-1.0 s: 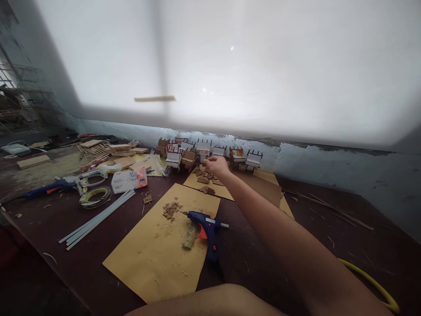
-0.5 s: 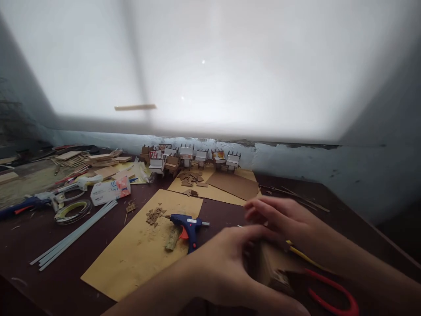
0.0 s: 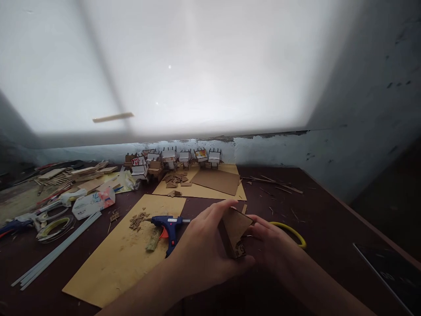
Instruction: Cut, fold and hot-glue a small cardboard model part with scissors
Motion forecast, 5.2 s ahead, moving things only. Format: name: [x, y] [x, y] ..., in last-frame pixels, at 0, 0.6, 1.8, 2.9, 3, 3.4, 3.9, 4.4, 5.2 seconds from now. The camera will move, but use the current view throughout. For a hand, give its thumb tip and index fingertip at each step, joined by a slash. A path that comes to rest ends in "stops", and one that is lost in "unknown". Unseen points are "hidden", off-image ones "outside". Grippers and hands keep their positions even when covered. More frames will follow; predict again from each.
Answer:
brown cardboard house-shaped part: [235, 233] [238, 257] [235, 263] [233, 264] [234, 266] [232, 272] [230, 275] stops
small white cardboard stilt house model: [139, 171] [141, 168] hidden [108, 171] [114, 172] [129, 175] [131, 175] [134, 175] [127, 178]
left hand: [253, 267]/[242, 207] [151, 172]/[135, 164] unknown
right hand: [248, 223]/[236, 220] [240, 240]/[233, 233] [235, 246]/[228, 241] [231, 245]/[226, 243] [232, 245]/[227, 242] [230, 251]/[226, 246] [229, 255]/[223, 249] [229, 257]/[224, 250] [228, 258]/[223, 253]

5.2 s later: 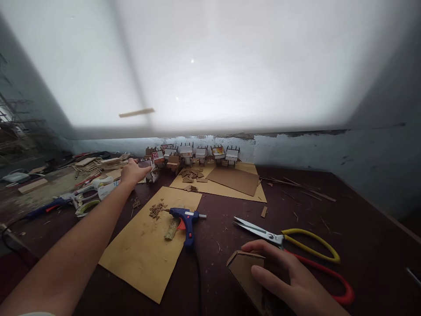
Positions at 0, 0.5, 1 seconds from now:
small white cardboard stilt house model: [147, 170] [133, 168] [137, 180]
left hand: [150, 165]/[137, 162] [132, 162]/[128, 158] [135, 170]/[131, 168]

